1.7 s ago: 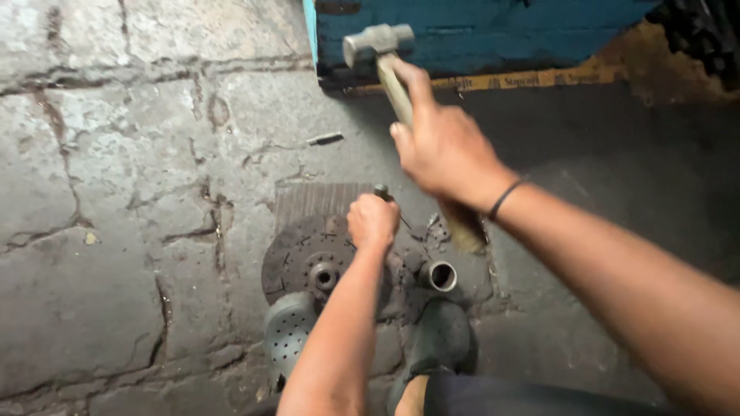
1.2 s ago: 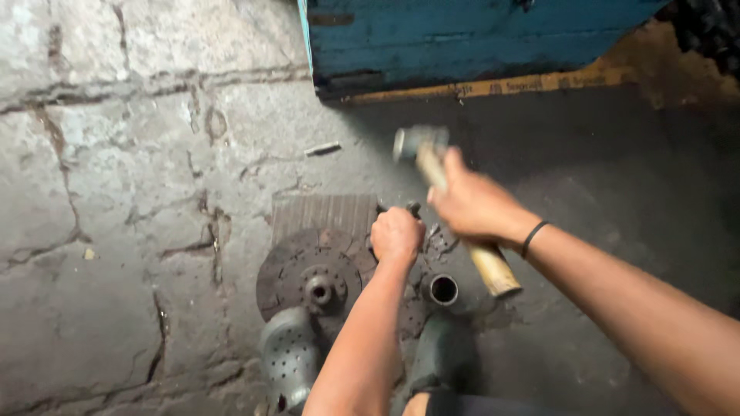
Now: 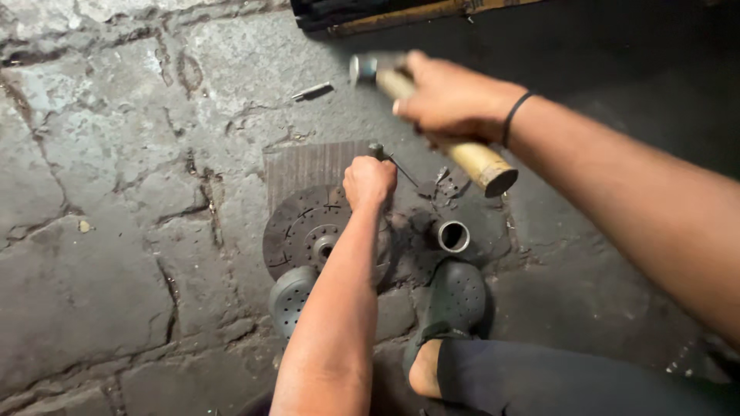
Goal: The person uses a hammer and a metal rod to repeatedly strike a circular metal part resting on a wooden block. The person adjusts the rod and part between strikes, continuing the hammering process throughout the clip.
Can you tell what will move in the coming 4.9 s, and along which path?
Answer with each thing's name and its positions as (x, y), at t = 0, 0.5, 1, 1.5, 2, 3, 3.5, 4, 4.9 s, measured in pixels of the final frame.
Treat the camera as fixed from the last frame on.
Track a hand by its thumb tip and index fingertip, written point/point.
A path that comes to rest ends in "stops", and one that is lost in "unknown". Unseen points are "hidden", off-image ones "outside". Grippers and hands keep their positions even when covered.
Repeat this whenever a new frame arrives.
wooden-handled hammer: (425, 116) (412, 100) (430, 116) (451, 188) (451, 214) (549, 272) (498, 283) (595, 313) (640, 258)
green-handled screwdriver: (376, 156) (379, 161) (387, 168) hidden hidden (338, 228) (326, 245) (349, 202) (298, 181)
round metal clutch disc: (327, 245) (327, 245) (327, 245) (327, 245) (327, 245) (327, 245) (327, 245) (327, 245) (343, 221)
left hand: (383, 162)/(371, 170) (385, 168)/(376, 175) (396, 177)/(384, 182) (411, 182)/(400, 185) (423, 195)/(405, 194) (353, 217)/(349, 233) (343, 228)/(344, 242) (364, 206)/(354, 216) (340, 162)/(336, 165)
right hand: (398, 110)/(401, 77) (397, 95)/(398, 56) (409, 105)/(424, 56) (410, 176)/(427, 129) (421, 195)/(424, 159) (513, 254)/(510, 203) (469, 274)/(469, 216) (563, 302)/(553, 238) (631, 265)/(628, 203)

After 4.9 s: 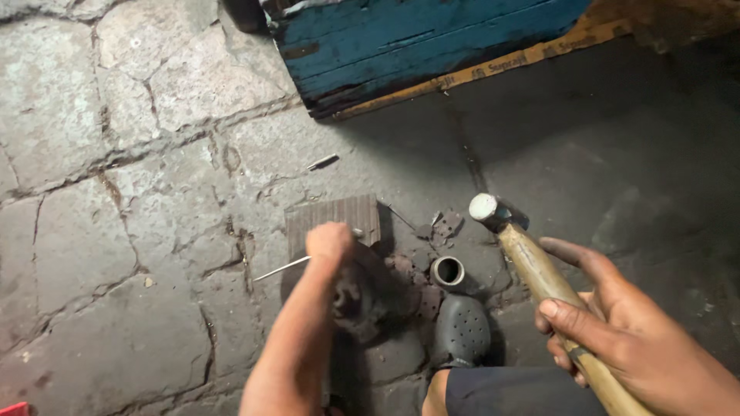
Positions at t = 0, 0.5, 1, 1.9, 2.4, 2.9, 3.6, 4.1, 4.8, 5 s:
wooden-handled hammer: (555, 303) (528, 311) (522, 309) (491, 335) (397, 303) (398, 315) (379, 281) (401, 290) (393, 324) (401, 306)
green-handled screwdriver: (310, 257) (312, 297) (354, 326) (307, 228) (283, 309) (295, 317) stops
round metal clutch disc: (347, 289) (314, 287) (308, 287) (308, 287) (317, 280) (323, 285) (324, 289) stops
left hand: (343, 239)/(342, 242) (354, 280)/(349, 281) (394, 313)/(392, 318) (324, 199)/(311, 218) (322, 286)/(285, 269) (328, 290)/(307, 278) (318, 287)/(308, 279) (325, 293)/(313, 282) stops
right hand: (539, 308)/(546, 257) (510, 319)/(512, 261) (512, 331)/(520, 276) (475, 348)/(491, 317) (388, 309)/(393, 283) (383, 308)/(399, 305) (369, 279)/(384, 271) (391, 288)/(400, 283) (385, 307)/(384, 326) (398, 287)/(391, 303)

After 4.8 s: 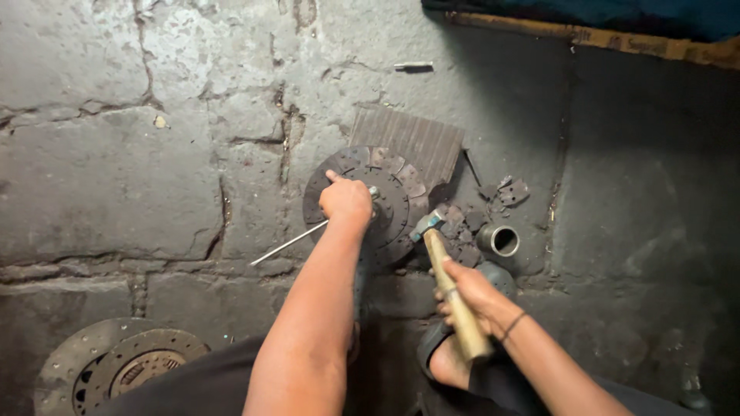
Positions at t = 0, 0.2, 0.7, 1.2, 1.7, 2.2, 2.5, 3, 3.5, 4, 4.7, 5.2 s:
wooden-handled hammer: (447, 277) (469, 265) (452, 267) (449, 286) (578, 326) outside outside outside outside outside outside outside
green-handled screwdriver: (321, 224) (321, 227) (320, 225) (321, 227) (320, 215) (301, 84) (361, 141) (459, 269) (505, 310) (604, 225) (484, 167) (472, 167)
round metal clutch disc: (365, 206) (365, 209) (365, 204) (365, 207) (369, 199) (414, 198) stops
left hand: (364, 209)/(348, 189) (367, 214)/(348, 191) (367, 212)/(347, 189) (369, 212)/(345, 187) (366, 197)/(336, 179) (371, 55)/(317, 100) (442, 124)/(365, 153) (607, 236)/(479, 253) (670, 265)/(533, 285) (665, 263)/(585, 209) (540, 145)/(501, 167) (515, 153)/(484, 170)
right hand: (447, 258)/(433, 275) (475, 244)/(454, 256) (450, 253)/(444, 255) (444, 273)/(445, 265) (577, 305)/(555, 312) outside outside outside outside outside outside outside/(688, 340)

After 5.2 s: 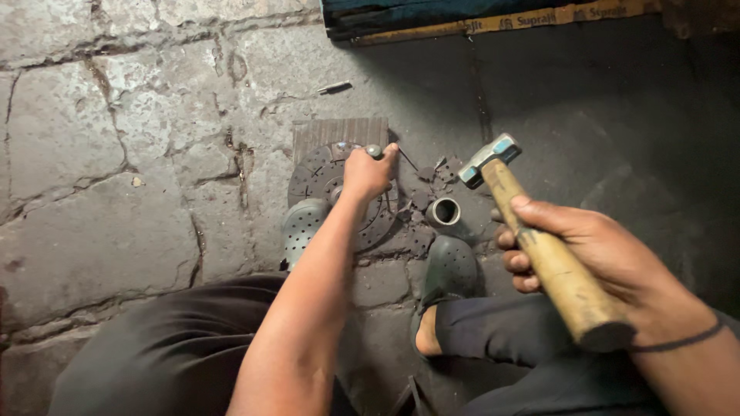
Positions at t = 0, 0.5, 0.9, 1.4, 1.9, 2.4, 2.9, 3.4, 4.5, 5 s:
wooden-handled hammer: (534, 231) (481, 134) (497, 158) (481, 139) (492, 112) (514, 108) (496, 128) (590, 163) (674, 120) (513, 259)
green-handled screwdriver: (372, 164) (406, 152) (420, 145) (421, 144) (435, 156) (436, 160) (416, 160) (355, 123) (285, 221) (251, 230)
round metal clutch disc: (343, 198) (343, 198) (343, 198) (343, 198) (343, 198) (343, 198) (343, 198) (343, 198) (349, 214) (311, 216)
left hand: (396, 145)/(384, 165) (426, 143)/(410, 157) (434, 144)/(417, 151) (430, 148)/(416, 151) (441, 164)/(430, 166) (440, 167)/(430, 169) (432, 158)/(416, 164) (362, 123)/(342, 119) (344, 213)/(305, 172) (302, 224)/(255, 205)
right hand: (526, 207)/(505, 223) (479, 173)/(499, 90) (491, 183)/(497, 121) (467, 164)/(479, 97) (474, 135)/(502, 68) (493, 140)/(525, 77) (477, 151)/(495, 96) (564, 175)/(569, 106) (642, 190)/(629, 165) (502, 282)/(522, 262)

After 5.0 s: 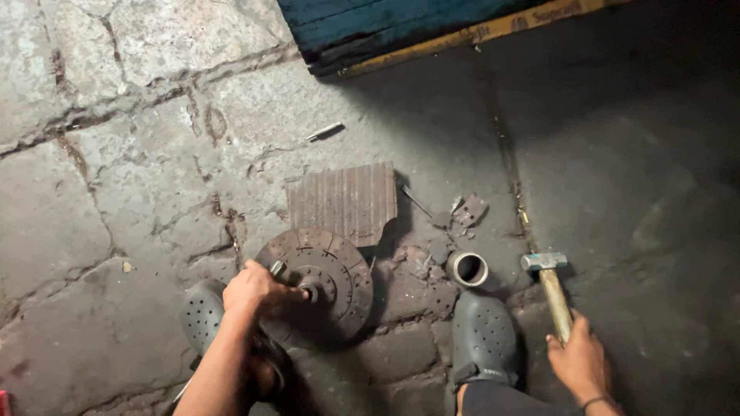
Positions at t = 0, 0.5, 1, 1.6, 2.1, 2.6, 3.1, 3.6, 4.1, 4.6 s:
wooden-handled hammer: (560, 312) (535, 326) stops
green-handled screwdriver: (245, 312) (302, 230) (305, 209) (297, 217) (298, 219) (296, 218) (298, 219) (301, 218) (301, 221) (309, 218)
round metal clutch disc: (310, 289) (305, 310) stops
ridged wooden block: (342, 203) (350, 215) (324, 220) (317, 221) (313, 223) (314, 224) (315, 225) (316, 228) stops
broken clutch lining pieces: (428, 260) (428, 260) (468, 228) (427, 257) (421, 262) (421, 260) (416, 229) (410, 238) stops
left hand: (302, 296)/(248, 275) (344, 206)/(342, 191) (348, 222)/(340, 191) (339, 234)/(332, 190) (342, 236)/(334, 192) (341, 238)/(333, 193) (342, 236)/(335, 194) (346, 234)/(337, 193) (342, 235)/(336, 194) (343, 222)/(340, 199)
right hand: (546, 335)/(570, 309) (434, 256)/(448, 206) (464, 240)/(466, 232) (444, 265)/(424, 258) (425, 321)/(424, 316) (423, 295)/(389, 263) (415, 266)/(407, 235) (436, 337)/(436, 335) (403, 360)/(404, 356) (424, 346)/(424, 342)

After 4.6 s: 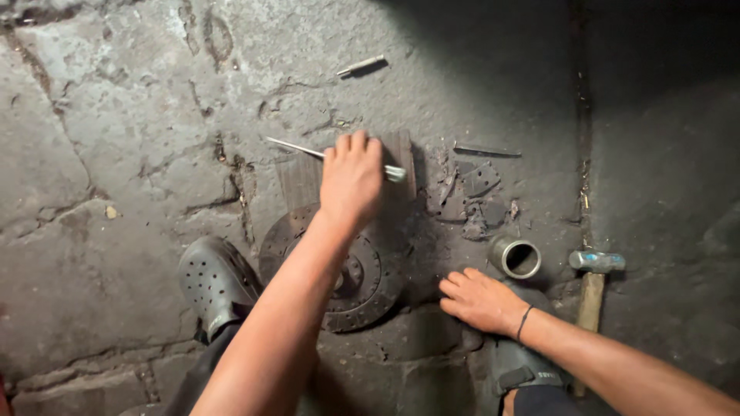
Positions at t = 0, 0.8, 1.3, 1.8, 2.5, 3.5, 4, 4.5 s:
green-handled screwdriver: (338, 158) (343, 374) (412, 289) (414, 270) (405, 225) (287, 235) (366, 267) (366, 248)
broken clutch lining pieces: (474, 196) (474, 196) (474, 196) (474, 196) (477, 181) (590, 324) (635, 380) (572, 356)
left hand: (378, 167)/(377, 138) (370, 356)/(355, 357) (426, 285)/(418, 278) (409, 251)/(404, 247) (423, 210)/(426, 205) (297, 190)/(301, 206) (409, 249)/(406, 244) (411, 233)/(409, 232)
right hand: (455, 313)/(455, 309) (427, 359)/(429, 356) (450, 257)/(451, 244) (488, 199)/(495, 185) (404, 192)/(398, 151) (561, 326)/(582, 313) (588, 337)/(602, 326) (536, 339)/(542, 333)

